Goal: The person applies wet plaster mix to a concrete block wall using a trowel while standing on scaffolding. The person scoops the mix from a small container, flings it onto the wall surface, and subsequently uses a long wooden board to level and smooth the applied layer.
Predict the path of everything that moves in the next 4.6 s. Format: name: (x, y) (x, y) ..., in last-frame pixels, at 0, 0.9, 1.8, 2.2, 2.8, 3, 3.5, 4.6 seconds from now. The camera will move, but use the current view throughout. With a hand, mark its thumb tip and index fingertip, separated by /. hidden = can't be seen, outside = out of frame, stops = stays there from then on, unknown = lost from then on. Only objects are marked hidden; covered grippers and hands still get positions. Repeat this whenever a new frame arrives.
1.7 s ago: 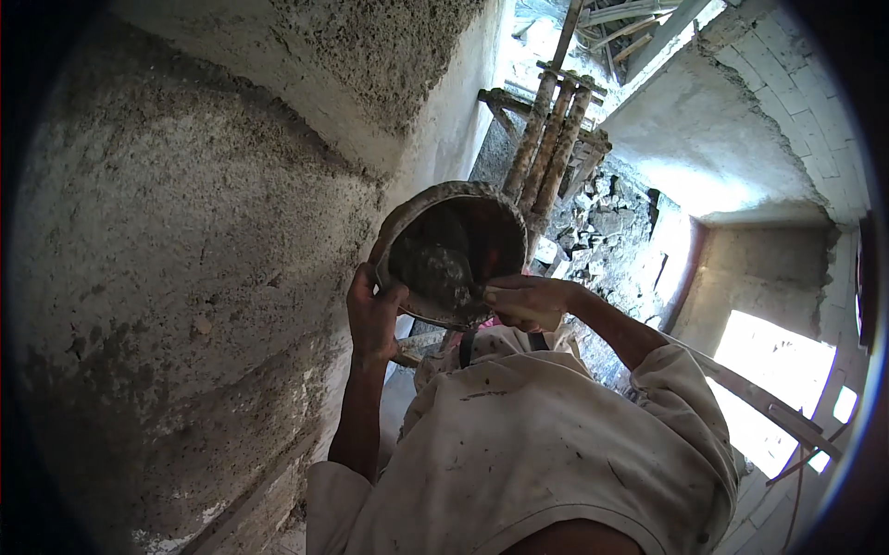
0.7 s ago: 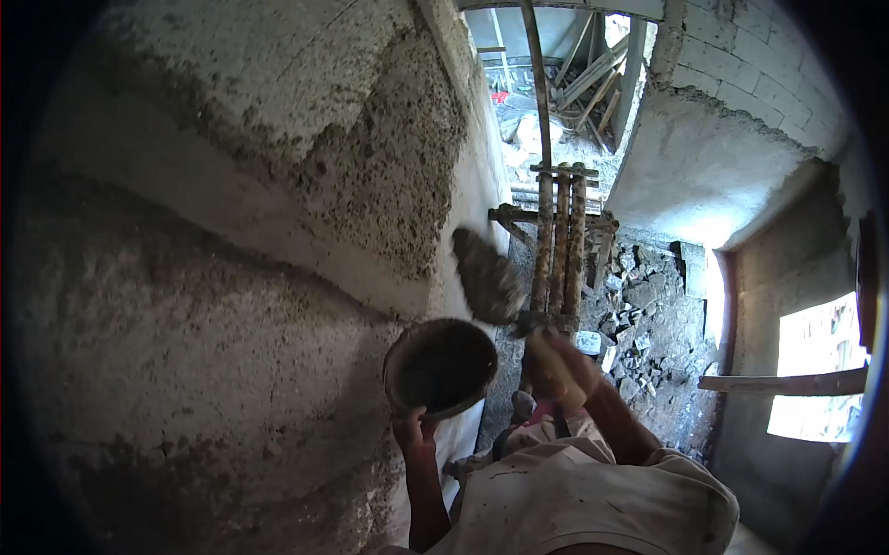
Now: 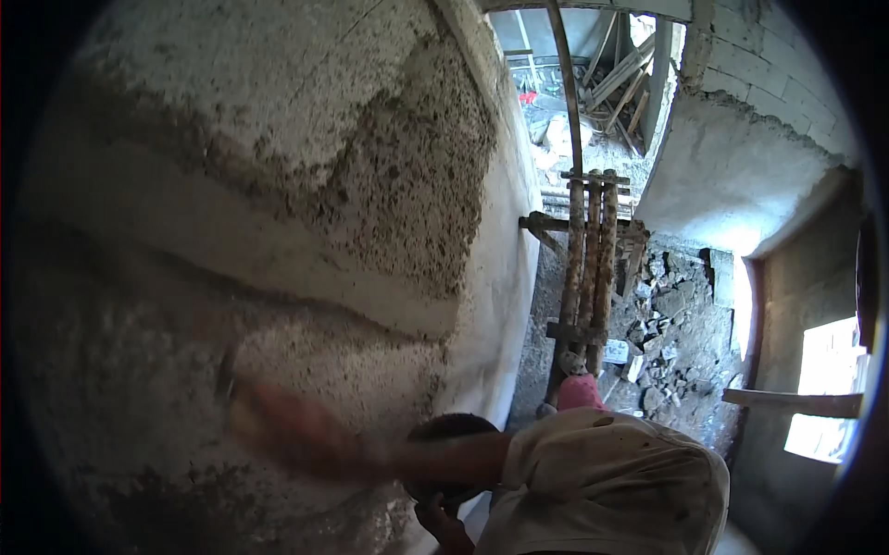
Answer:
small mortar-caked bucket: (447, 447) (435, 434) (435, 426) (447, 424) (468, 409) (462, 405) (452, 387) (448, 424)
wooden-handled trowel: (229, 382) (480, 426) (474, 422) (489, 407) (498, 425) (498, 417) (518, 374) (448, 379)
left hand: (444, 502)/(430, 497) (372, 463)/(382, 446) (368, 459)/(378, 447) (386, 446)/(396, 436) (394, 425)/(404, 410) (392, 423)/(402, 407) (391, 406)/(400, 392) (383, 455)/(391, 437)
right hand: (267, 415)/(249, 376) (509, 440)/(502, 421) (511, 429)/(501, 409) (530, 404)/(537, 396) (528, 426)/(532, 437) (529, 432)/(526, 434) (559, 378)/(551, 406) (494, 414)/(477, 388)

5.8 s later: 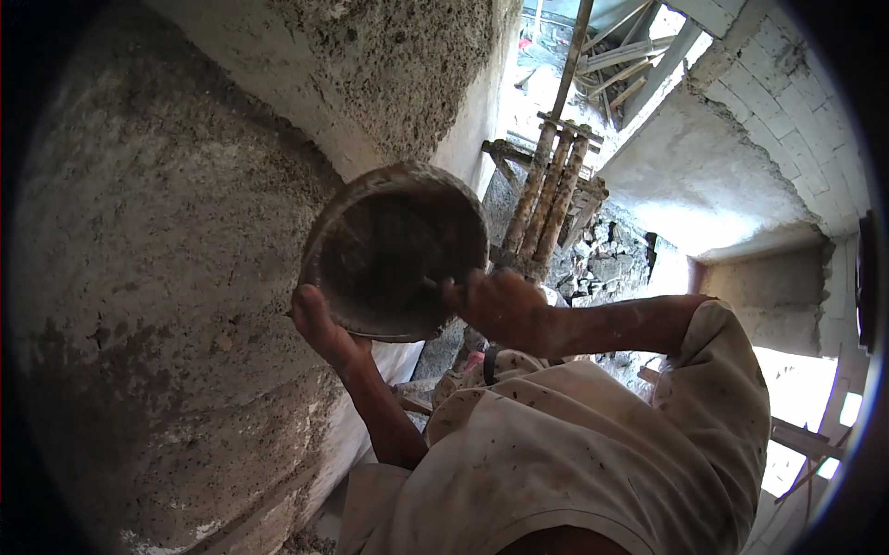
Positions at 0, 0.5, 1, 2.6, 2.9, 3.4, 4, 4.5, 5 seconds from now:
small mortar-caked bucket: (396, 253) (416, 254) (444, 255) (437, 239) (445, 208) (453, 157) (449, 138) (474, 130) (468, 137)
wooden-handled trowel: (417, 277) (446, 251) (460, 296) outside (480, 123) (486, 189) (484, 169) (506, 146) (494, 180)
left hand: (304, 289)/(319, 267) (356, 272)/(357, 248) (364, 242)/(380, 239) (387, 251)/(374, 249) (378, 216)/(385, 208) (388, 155)/(398, 164) (392, 143)/(400, 156) (400, 136)/(401, 163) (391, 137)/(399, 157)
right hand: (478, 307)/(451, 282) (492, 250)/(505, 248) (493, 298)/(483, 319) (300, 24)/(302, 0) (511, 166)/(503, 146) (517, 214)/(513, 193) (505, 197)/(507, 184) (522, 182)/(527, 166) (521, 213)/(525, 197)

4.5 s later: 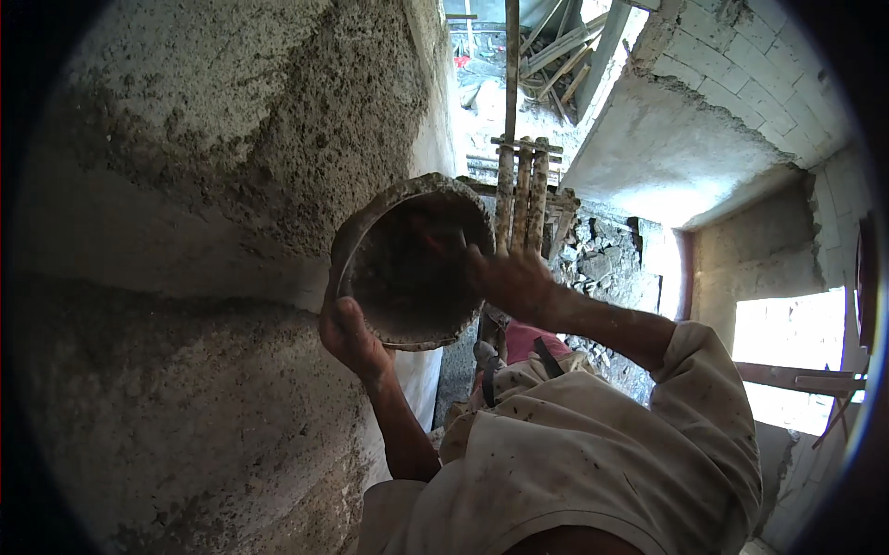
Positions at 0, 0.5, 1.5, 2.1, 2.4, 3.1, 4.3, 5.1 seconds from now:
small mortar-caked bucket: (411, 262) (406, 278) (459, 279) (424, 293) (427, 254) (440, 235) (536, 87) (548, 103)
wooden-handled trowel: (453, 247) (449, 288) (475, 321) (598, 65) (573, 4) (549, 203) (645, 205) (597, 202)
left hand: (339, 301)/(351, 315) (331, 312)/(347, 315) (375, 282)/(389, 273) (357, 301)/(370, 291) (378, 273)/(377, 273) (402, 256)/(398, 271) (515, 80)/(514, 96) (538, 99)/(535, 115)
right hand: (478, 282)/(479, 262) (484, 316)/(484, 296) (508, 321)/(499, 346) (598, 105)/(582, 112) (512, 22)/(521, 22) (545, 232)/(546, 228) (631, 203)/(629, 212) (587, 198)/(583, 207)

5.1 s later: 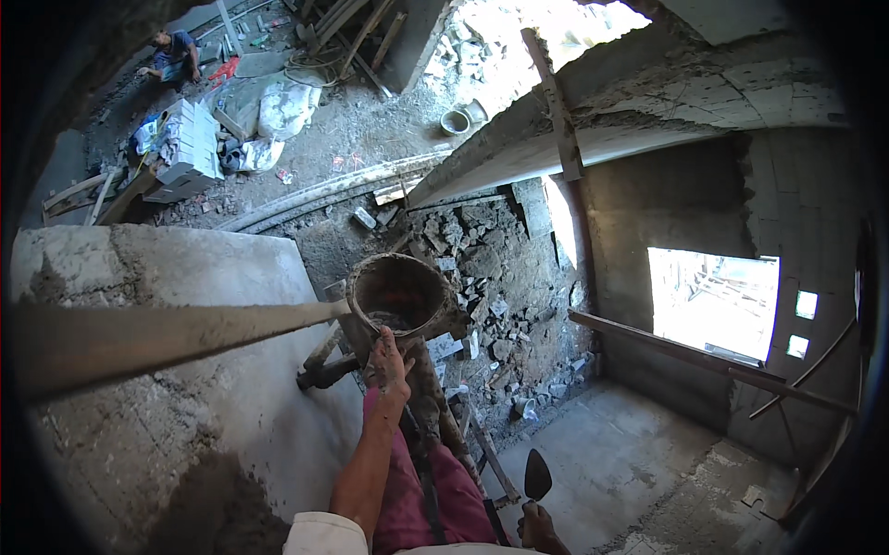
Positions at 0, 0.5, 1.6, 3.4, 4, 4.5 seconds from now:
small mortar-caked bucket: (399, 298) (373, 253) hidden hidden hidden hidden
wooden-handled trowel: (536, 488) (531, 482) (515, 476) (406, 550) outside outside
left hand: (384, 328)/(384, 332) (366, 257)/(361, 267) (293, 399)/(291, 395) (538, 416)/(513, 389) (588, 514)/(580, 493) (578, 509)/(573, 490)
right hand: (527, 505)/(524, 508) (520, 500)/(520, 499) (505, 507)/(503, 505) (424, 551)/(410, 544) outside outside

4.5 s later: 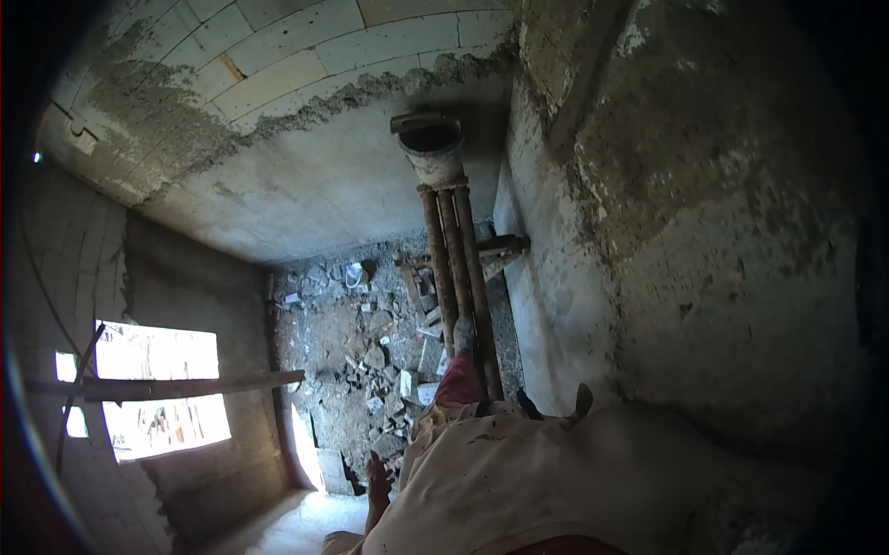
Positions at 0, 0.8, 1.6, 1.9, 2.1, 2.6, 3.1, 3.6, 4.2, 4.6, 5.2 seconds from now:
wooden-handled trowel: (582, 405) (486, 175) (467, 140) (466, 147) (464, 145) (464, 145) (464, 145) hidden hidden hidden hidden
left hand: (371, 448)/(373, 456) (322, 279)/(330, 295) (367, 220)/(367, 245) (359, 211)/(362, 237) (361, 212)/(365, 237) (385, 259)/(392, 270) (489, 355)/(501, 361) (542, 257)/(550, 255) (708, 430)/(732, 443) (813, 411)/(838, 390) unknown
right hand: (559, 425)/(562, 417) (480, 186)/(485, 191) (458, 155)/(470, 148) (457, 158)/(469, 148) (461, 159)/(472, 147) (450, 176)/(448, 161) (396, 208)/(384, 202) (387, 225)/(374, 231) (394, 320)/(382, 329) (410, 376)/(396, 383) (452, 484)/(444, 492)

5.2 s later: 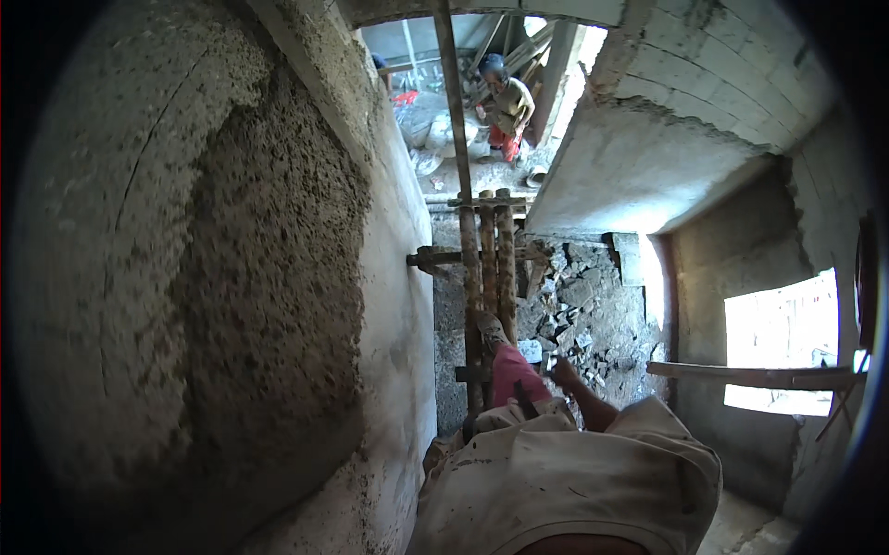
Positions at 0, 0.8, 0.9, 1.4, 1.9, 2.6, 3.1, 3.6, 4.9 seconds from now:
long wooden leveling board: (453, 86) (453, 86) (453, 86) (453, 86) (469, 62) (374, 337) (462, 366) (412, 372) (383, 330)
right hand: (544, 372)/(551, 355) (496, 225)/(503, 210) (488, 200)/(496, 189) (440, 47)/(459, 31) (434, 41)/(438, 40) (406, 232)/(385, 214) (455, 232)/(456, 247) (401, 253)/(401, 272) (355, 239)/(368, 254)

